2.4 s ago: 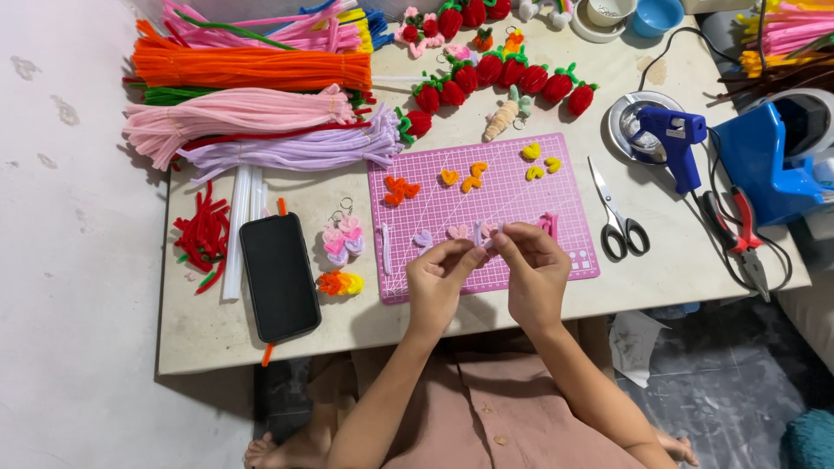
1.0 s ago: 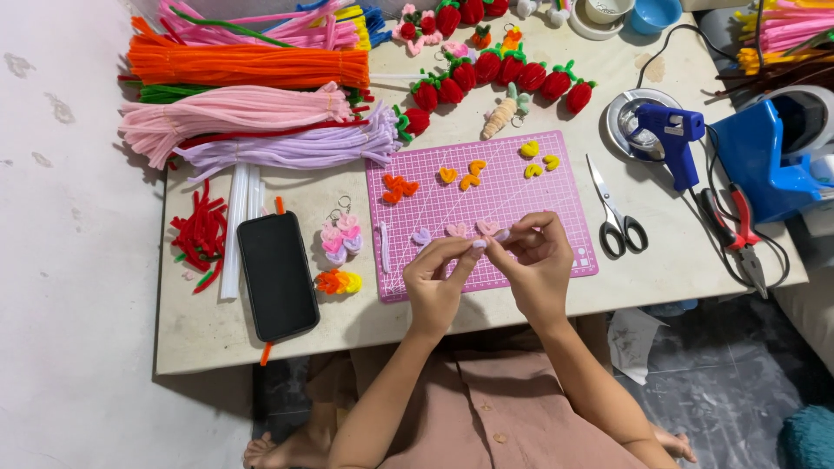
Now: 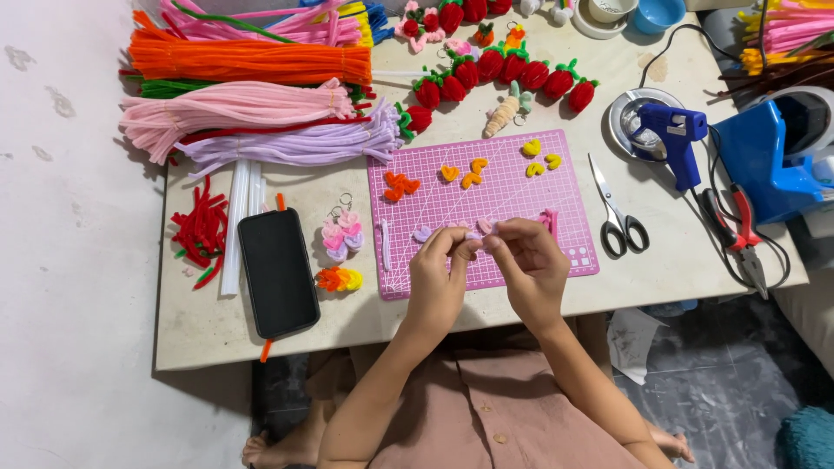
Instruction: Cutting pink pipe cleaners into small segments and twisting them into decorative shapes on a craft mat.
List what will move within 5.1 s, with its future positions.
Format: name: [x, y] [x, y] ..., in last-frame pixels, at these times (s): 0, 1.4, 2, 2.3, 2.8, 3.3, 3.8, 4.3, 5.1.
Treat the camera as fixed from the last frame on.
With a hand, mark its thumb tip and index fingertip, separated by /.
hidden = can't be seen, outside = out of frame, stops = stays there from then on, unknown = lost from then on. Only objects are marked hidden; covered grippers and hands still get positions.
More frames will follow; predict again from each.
short lavender pipe cleaner piece: [474, 238] [463, 242] [406, 228] [402, 228] [394, 229] stops
short lavender pipe cleaner piece: [386, 245] [386, 245] [387, 237] [413, 223] [482, 222] [483, 226] [477, 227] [493, 224] [478, 219]
left hand: [476, 238]/[474, 242] [458, 238]/[464, 231] [386, 254]/[388, 246] [400, 245]/[396, 231] [477, 230]/[469, 217] [488, 235]/[481, 230] [474, 238]/[473, 230] [490, 239]/[485, 236] [471, 230]/[471, 232]
right hand: [493, 239]/[502, 223] [468, 235]/[481, 221] [420, 223]/[411, 216] [428, 217]/[419, 204] [504, 207]/[506, 203] [484, 229]/[488, 226] [480, 229]/[480, 224] [495, 222]/[502, 214] [475, 242]/[476, 227]

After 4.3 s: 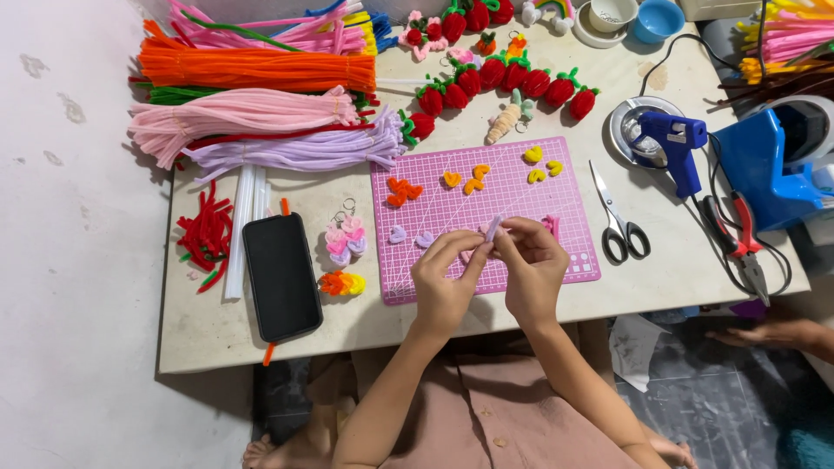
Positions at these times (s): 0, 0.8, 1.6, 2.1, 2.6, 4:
short lavender pipe cleaner piece: [493, 229] [478, 224] [486, 231] [481, 230] [480, 230] [472, 236]
left hand: [490, 244]/[485, 242] [472, 235]/[471, 238] stops
right hand: [495, 228]/[502, 220] [475, 247]/[477, 233] [482, 238]/[482, 234] [493, 233]/[485, 230] [490, 234]/[500, 221] [485, 237]/[506, 222]

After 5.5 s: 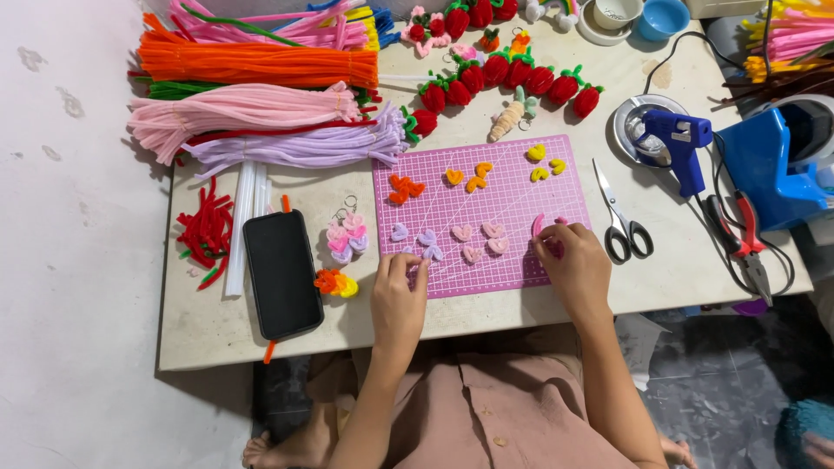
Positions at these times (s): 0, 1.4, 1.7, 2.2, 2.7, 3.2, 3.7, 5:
short pink pipe cleaner piece: [537, 228] [487, 249] [478, 242] [472, 232] [472, 231] [466, 234] [480, 238] [476, 249]
left hand: [427, 264]/[419, 268] [472, 243]/[476, 241] [473, 246]/[475, 245] [474, 242]/[473, 243] [469, 239]/[469, 245] [469, 244]/[473, 252] [480, 248]/[476, 239] [484, 261]/[477, 262]
right hand: [536, 241]/[543, 239] [506, 246]/[501, 241] [478, 250]/[479, 244] [485, 235]/[491, 226] [479, 250]/[475, 239] [478, 240]/[473, 242] [493, 234]/[501, 222] [483, 250]/[487, 238]

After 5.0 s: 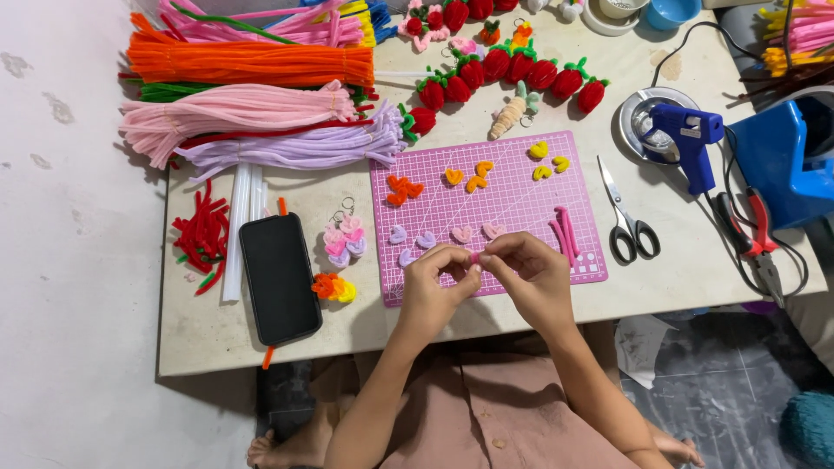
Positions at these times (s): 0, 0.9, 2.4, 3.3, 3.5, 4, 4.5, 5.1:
short pink pipe cleaner piece: [474, 258] [525, 228] stops
short pink pipe cleaner piece: [559, 237] [567, 233] [486, 258] [472, 250] [481, 255] [487, 256] [482, 257] [491, 259]
left hand: [483, 268]/[477, 269] [439, 270]/[445, 270] [484, 271]/[480, 264] [475, 265]/[448, 263] [485, 265]/[466, 276] [482, 265]/[480, 260] [484, 259]/[481, 261] [486, 266]/[485, 262]
right hand: [483, 258]/[487, 245] [563, 241]/[572, 234] [495, 262]/[501, 252] [489, 262]/[483, 266] [481, 265]/[484, 257] [496, 255]/[505, 244] [497, 261]/[489, 256] [498, 258]/[501, 245]

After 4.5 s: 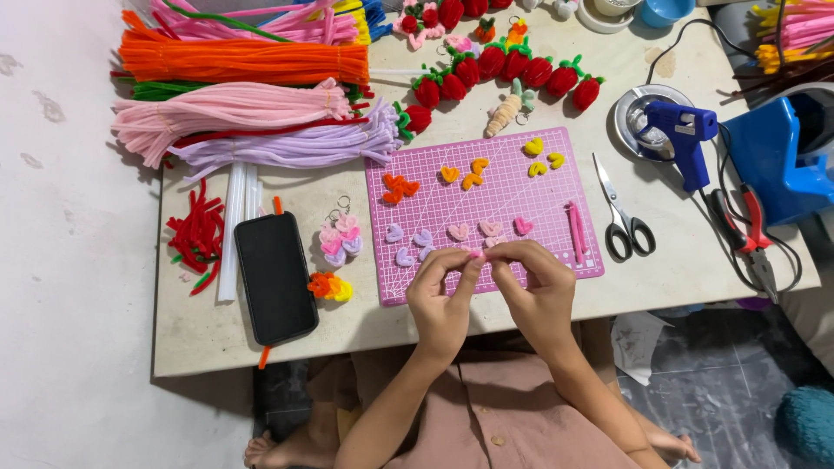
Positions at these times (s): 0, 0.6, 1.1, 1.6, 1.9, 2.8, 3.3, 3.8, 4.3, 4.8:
short pink pipe cleaner piece: [478, 255] [488, 257] [535, 244] stops
short pink pipe cleaner piece: [573, 232] [573, 232] [573, 232] [567, 226] [562, 225] [473, 276] [487, 256] [481, 250] [482, 251] [480, 264]
left hand: [481, 257]/[478, 259] [483, 264]/[481, 260] [425, 258]/[425, 247] [435, 266]/[435, 254] [467, 278]/[471, 264] [480, 283]/[474, 280] [487, 267]/[485, 266] [472, 260]/[470, 259] [476, 261]/[471, 259] [469, 262]/[475, 260]
right hand: [494, 259]/[485, 254] [495, 256]/[498, 243] [552, 236]/[549, 227] [577, 232]/[581, 234] [563, 226]/[569, 219] [482, 272]/[482, 274] [500, 252]/[501, 246] [488, 253]/[493, 246] [486, 261]/[479, 255] [481, 265]/[489, 254]

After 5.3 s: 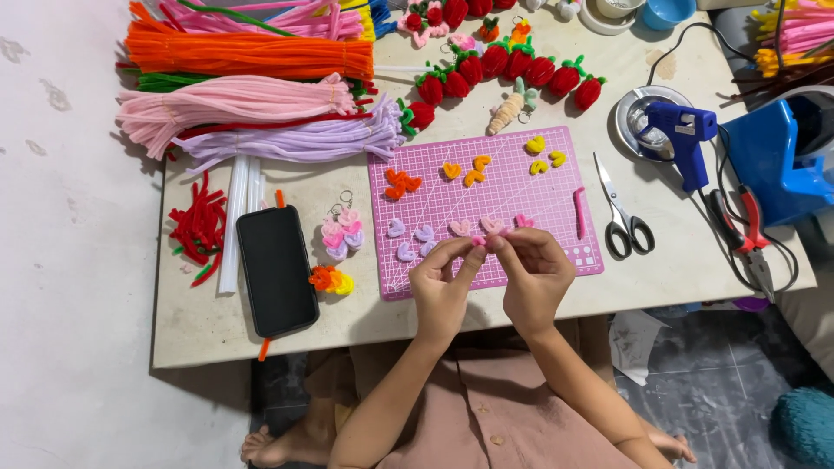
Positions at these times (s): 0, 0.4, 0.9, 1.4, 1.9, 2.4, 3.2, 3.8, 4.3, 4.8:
short pink pipe cleaner piece: [480, 241] [473, 238] [474, 247] [480, 245] [527, 233] stops
short pink pipe cleaner piece: [581, 212] [581, 212] [581, 212] [581, 212] [579, 208] [484, 254] [477, 241] [470, 248] [482, 251] [471, 242]
left hand: [486, 247]/[483, 240] [473, 241]/[473, 237] [479, 250]/[477, 245] [472, 241]/[477, 241] [437, 241]/[442, 224] [487, 258]/[487, 248] [474, 253]/[474, 251] [469, 249]/[472, 250] [471, 254]/[481, 254] [470, 244]/[472, 240]
right hand: [494, 234]/[507, 231] [486, 246]/[486, 239] [486, 257]/[478, 251] [496, 236]/[518, 224] [575, 219]/[585, 212] [499, 259]/[495, 256] [485, 241]/[496, 233] [480, 259]/[468, 256] [482, 248]/[479, 243] [482, 237]/[476, 242]

